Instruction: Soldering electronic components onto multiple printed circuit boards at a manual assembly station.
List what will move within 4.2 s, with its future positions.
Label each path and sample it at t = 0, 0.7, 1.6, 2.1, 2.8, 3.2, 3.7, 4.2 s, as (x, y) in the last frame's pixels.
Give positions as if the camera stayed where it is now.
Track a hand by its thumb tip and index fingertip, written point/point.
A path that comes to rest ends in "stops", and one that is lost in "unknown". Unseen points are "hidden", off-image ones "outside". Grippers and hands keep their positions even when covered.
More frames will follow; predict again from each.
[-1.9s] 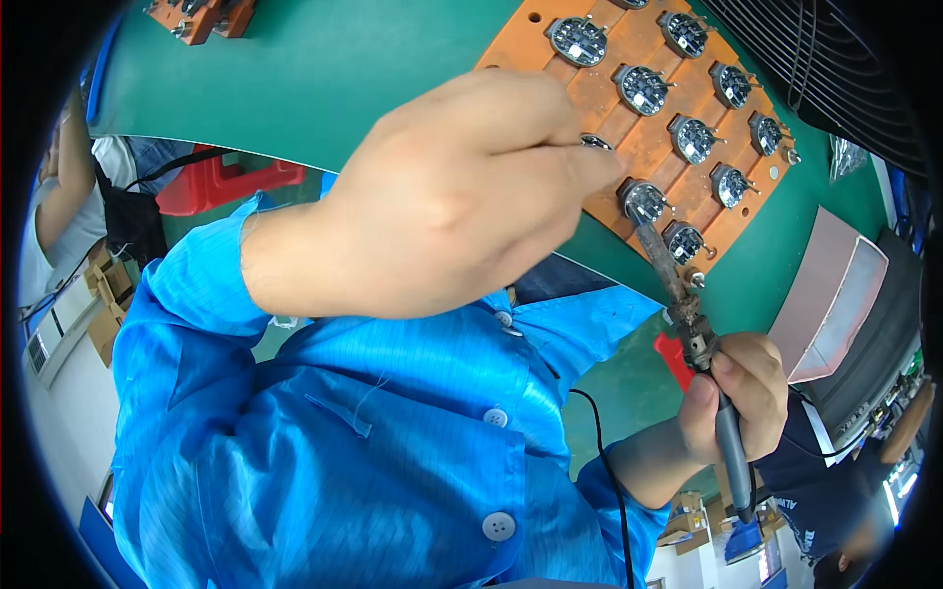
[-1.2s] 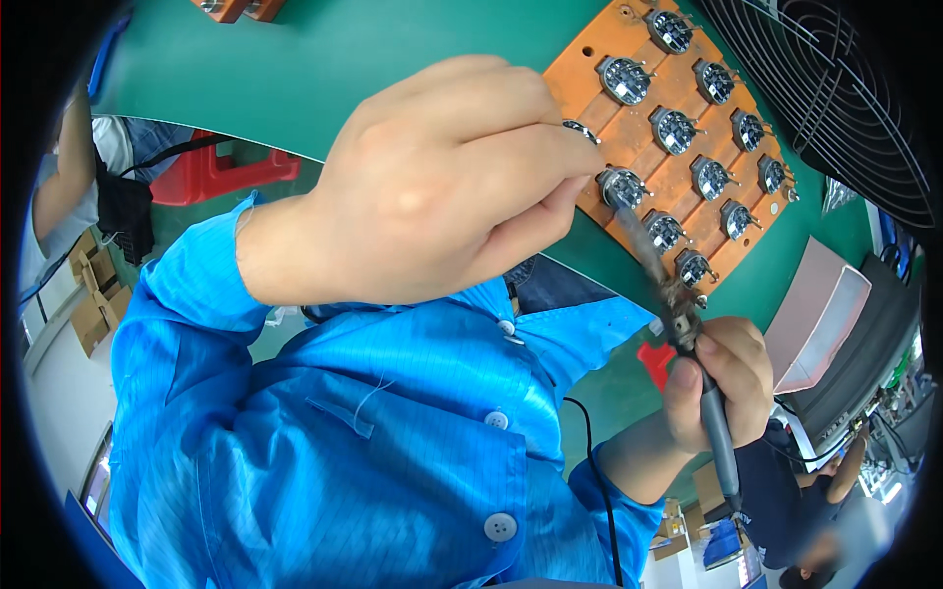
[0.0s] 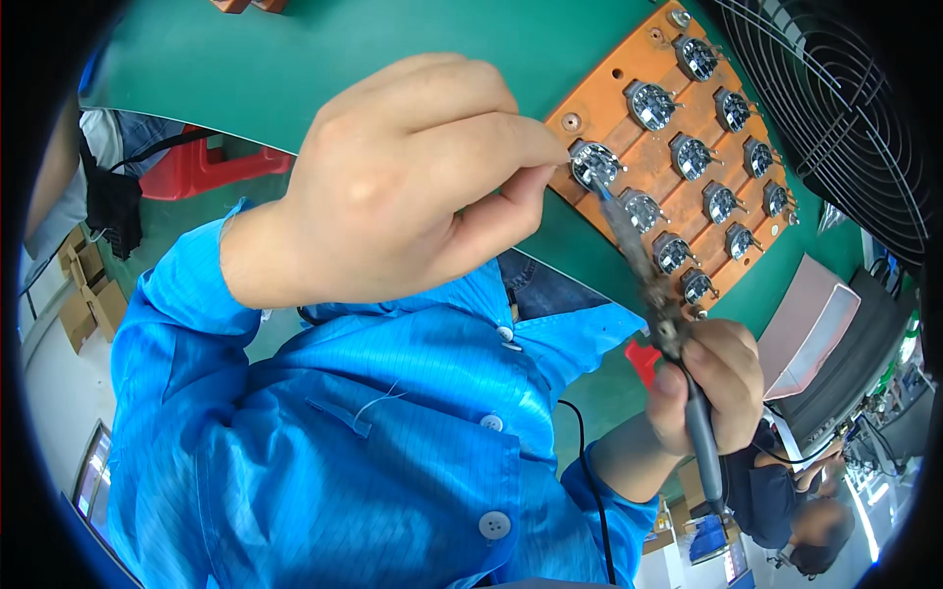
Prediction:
soldering iron: (667, 327) (672, 317) (672, 314) (675, 314) (768, 411) (764, 400) (762, 330) (750, 326)
orange circuit board fixture: (679, 165) (679, 165) (679, 165) (679, 165) (679, 165) (682, 162) (614, 155) outside
thin solder wire: hidden hidden hidden hidden (465, 335) (368, 400) stops
left hand: (515, 158)/(559, 148) (502, 160)/(549, 141) (510, 136)/(569, 124) (500, 135)/(538, 116) (402, 322)/(415, 318) (550, 216)/(603, 140) (475, 240)/(491, 146) (178, 132)/(112, 116)
right hand: (648, 365)/(693, 350) (651, 347)/(695, 338) (647, 349)/(691, 334) (649, 349)/(689, 337) (769, 429)/(762, 424) (755, 422)/(760, 410) (758, 349)/(763, 337) (748, 335)/(757, 328)

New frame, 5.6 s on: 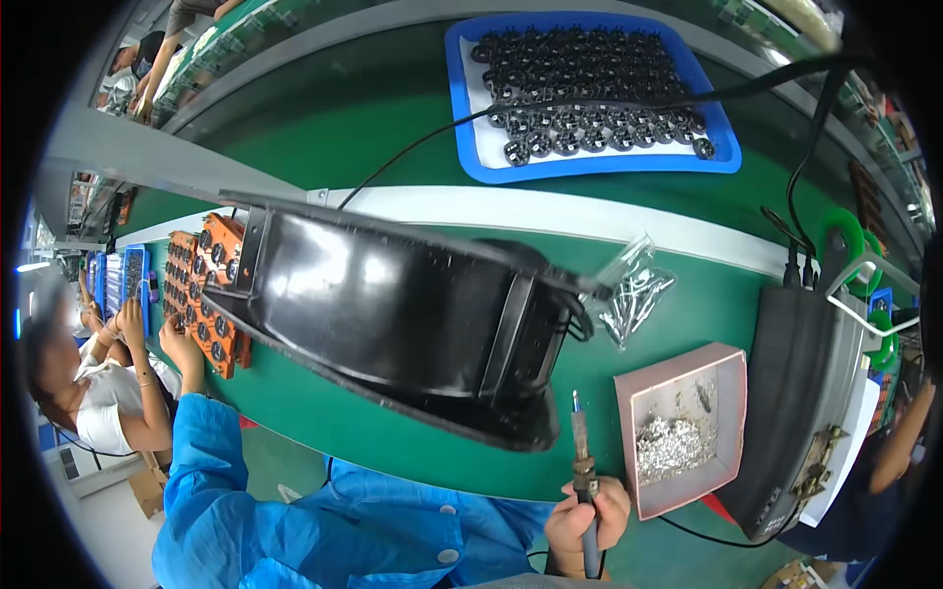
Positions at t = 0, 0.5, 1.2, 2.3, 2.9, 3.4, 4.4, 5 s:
soldering iron: (585, 486) (590, 481) (625, 446) (634, 456) (589, 497) (628, 474) (584, 497) (528, 489)
orange circuit board fixture: (181, 283) (167, 314) stops
orange circuit board fixture: (220, 294) (220, 294) (201, 319) (395, 433) stops
thin solder wire: (328, 540) (328, 540) (328, 540) (328, 540) (343, 432) (324, 405) (295, 358) hidden
left hand: (183, 322)/(173, 314) (174, 323)/(164, 328) (210, 334)/(224, 328) (325, 523)/(333, 513) (338, 426)/(357, 428) (432, 451)/(443, 438) (281, 353)/(278, 339) (399, 411)/(400, 411)
right hand: (578, 505)/(601, 493) (586, 505)/(607, 489) (631, 466)/(633, 454) (642, 476)/(641, 456) (603, 543)/(612, 495) (645, 514)/(640, 481) (598, 553)/(609, 502) (523, 514)/(551, 501)

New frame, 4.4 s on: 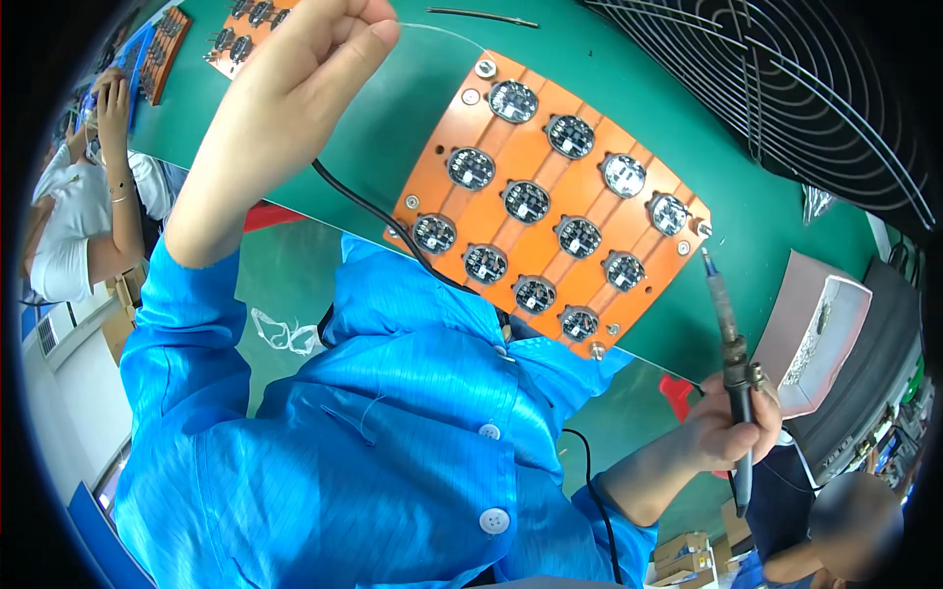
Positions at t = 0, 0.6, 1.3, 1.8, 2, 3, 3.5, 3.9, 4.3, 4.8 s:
soldering iron: (737, 375) (706, 347) (709, 347) (716, 342) (714, 344) (714, 347) (719, 356) (690, 314) (693, 308) (685, 313)
left hand: (395, 32)/(394, 15) (611, 171)/(632, 167) (608, 210)/(640, 195) (616, 213)/(644, 200) (614, 212)/(643, 198) (604, 223)/(643, 207) (548, 174)/(583, 162) (561, 173)/(586, 160) (547, 169)/(575, 155) (537, 161)/(560, 153)
right hand: (747, 449)/(755, 389) (698, 380)/(727, 370) (699, 377)/(729, 359) (709, 375)/(734, 360) (709, 376)/(734, 360) (713, 378)/(736, 364) (706, 397)/(740, 369) (681, 343)/(717, 327) (684, 346)/(717, 330) (689, 349)/(716, 324)

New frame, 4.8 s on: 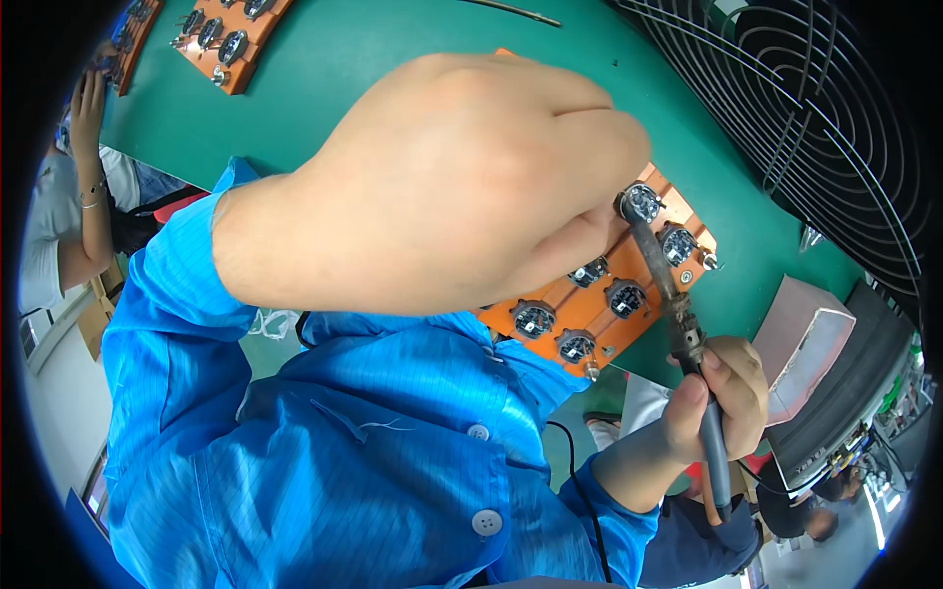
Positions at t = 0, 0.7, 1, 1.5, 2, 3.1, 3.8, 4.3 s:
soldering iron: (687, 339) (667, 307) (666, 298) (665, 305) (680, 309) (643, 255) (593, 357) (578, 320)
left hand: (559, 180)/(590, 179) (501, 133)/(535, 115) (512, 135)/(542, 122) (527, 149)/(558, 132) (478, 119)/(504, 103) (487, 123)/(494, 101) (417, 194)/(423, 184) (444, 189)/(451, 177)
right hand: (688, 375)/(714, 350) (654, 344)/(695, 328) (653, 338)/(691, 323) (656, 343)/(692, 327) (659, 354)/(704, 333) (626, 306)/(670, 287) (573, 406)/(629, 374) (566, 357)/(605, 335)

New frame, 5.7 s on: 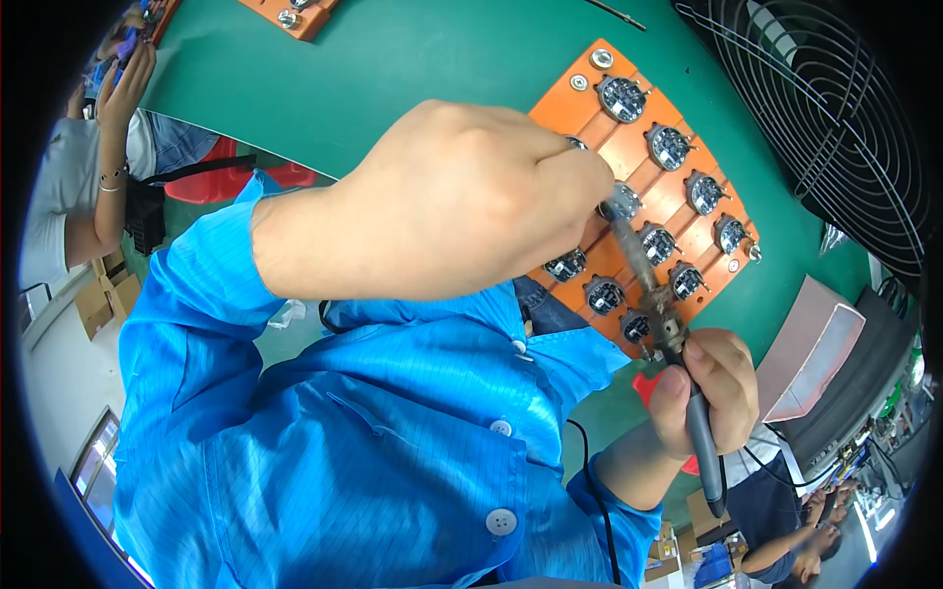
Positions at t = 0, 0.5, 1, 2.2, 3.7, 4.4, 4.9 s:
soldering iron: (667, 333) (664, 332) (694, 372) (686, 364) (772, 445) (729, 358) (734, 345)
orange circuit board fixture: (638, 211) (638, 211) (638, 211) (638, 211) (622, 210) (655, 176) (655, 176)
thin solder wire: hidden hidden hidden hidden (572, 279) (708, 231) hidden
left hand: (559, 201)/(585, 189) (552, 202)/(579, 197) (595, 238)/(623, 233) (569, 206)/(602, 207) (516, 288)/(545, 251) (675, 219)/(704, 222) (674, 223)/(706, 223)
right hand: (656, 361)/(690, 347) (654, 363)/(682, 346) (683, 413)/(716, 388) (679, 404)/(708, 383) (766, 462)/(767, 442) (718, 384)/(748, 374) (721, 373)/(748, 362)

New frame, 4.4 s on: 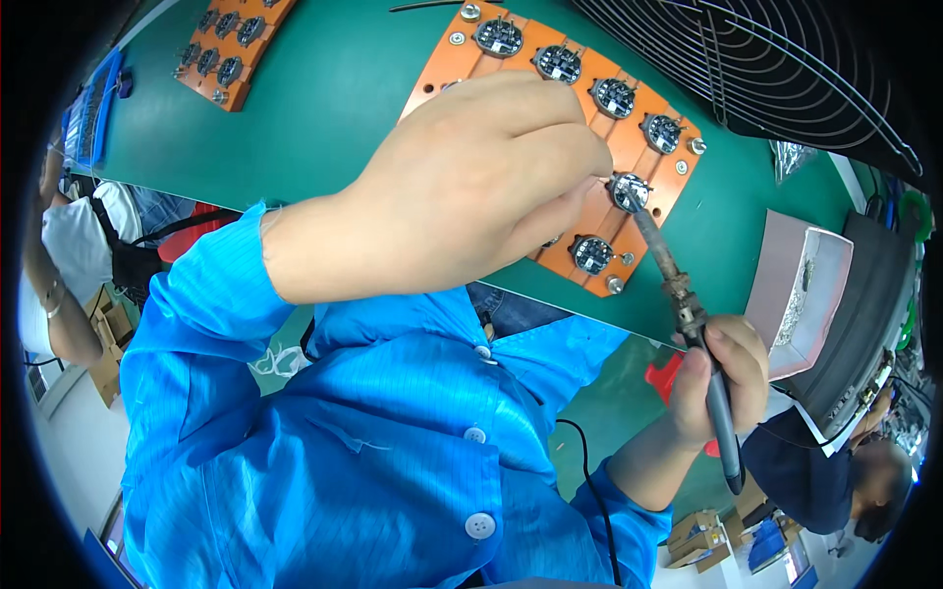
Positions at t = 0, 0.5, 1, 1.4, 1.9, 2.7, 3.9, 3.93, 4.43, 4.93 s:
soldering iron: (690, 317) (693, 301) (696, 306) (694, 309) (655, 354) (654, 360) (623, 344) (622, 343) (583, 319) (589, 307)
left hand: (570, 177)/(594, 169) (580, 184)/(606, 173) (586, 196)/(609, 182) (576, 201)/(598, 187) (534, 252)/(559, 249) (523, 246)/(547, 244) (488, 229)/(506, 225) (487, 230)/(505, 226) (421, 207)/(432, 202) (433, 207)/(445, 200)
right hand: (683, 347)/(716, 330) (684, 334)/(714, 316) (692, 330)/(719, 312) (698, 342)/(720, 322) (651, 383)/(680, 364) (650, 388)/(681, 371) (617, 369)/(651, 348) (618, 370)/(652, 348) (576, 357)/(618, 329) (578, 352)/(611, 328)

